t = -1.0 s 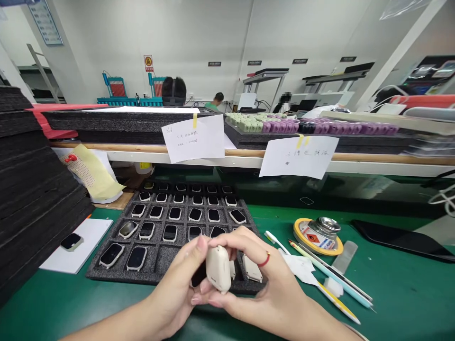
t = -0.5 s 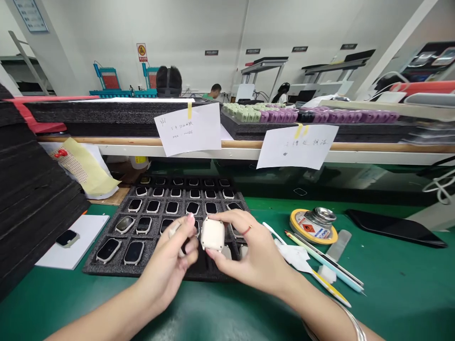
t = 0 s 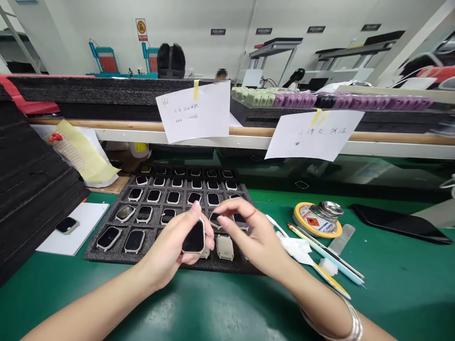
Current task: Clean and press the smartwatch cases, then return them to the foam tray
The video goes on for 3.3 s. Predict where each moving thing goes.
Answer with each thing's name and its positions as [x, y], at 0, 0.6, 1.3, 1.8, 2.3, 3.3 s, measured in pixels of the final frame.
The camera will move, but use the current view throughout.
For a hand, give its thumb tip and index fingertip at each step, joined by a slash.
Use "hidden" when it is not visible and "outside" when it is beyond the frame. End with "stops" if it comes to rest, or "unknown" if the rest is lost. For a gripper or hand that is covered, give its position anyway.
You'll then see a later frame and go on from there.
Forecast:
beige smartwatch case: [193, 236] [211, 248] [211, 256] [210, 250] [206, 252] [168, 244]
left hand: [199, 198]/[210, 234] [213, 212]/[223, 248] [210, 216]/[228, 250] [208, 212]/[222, 244] [206, 209]/[219, 243] [167, 229]/[171, 229]
right hand: [216, 224]/[214, 219] [222, 247]/[225, 255] [249, 245]/[243, 247] [212, 279]/[204, 245] [206, 276]/[210, 227] [201, 236]/[193, 226]

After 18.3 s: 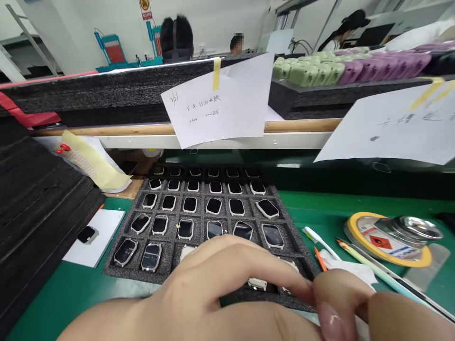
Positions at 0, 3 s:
left hand: [299, 327]/[325, 321] [232, 245]/[252, 222]

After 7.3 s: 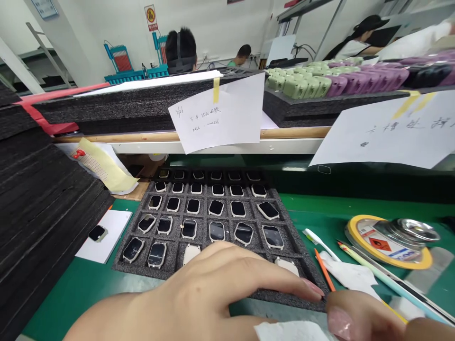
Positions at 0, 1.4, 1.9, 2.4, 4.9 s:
left hand: [298, 340]/[332, 289] outside/[331, 323] outside/[329, 316] [257, 280]/[269, 225] [99, 298]/[120, 277]

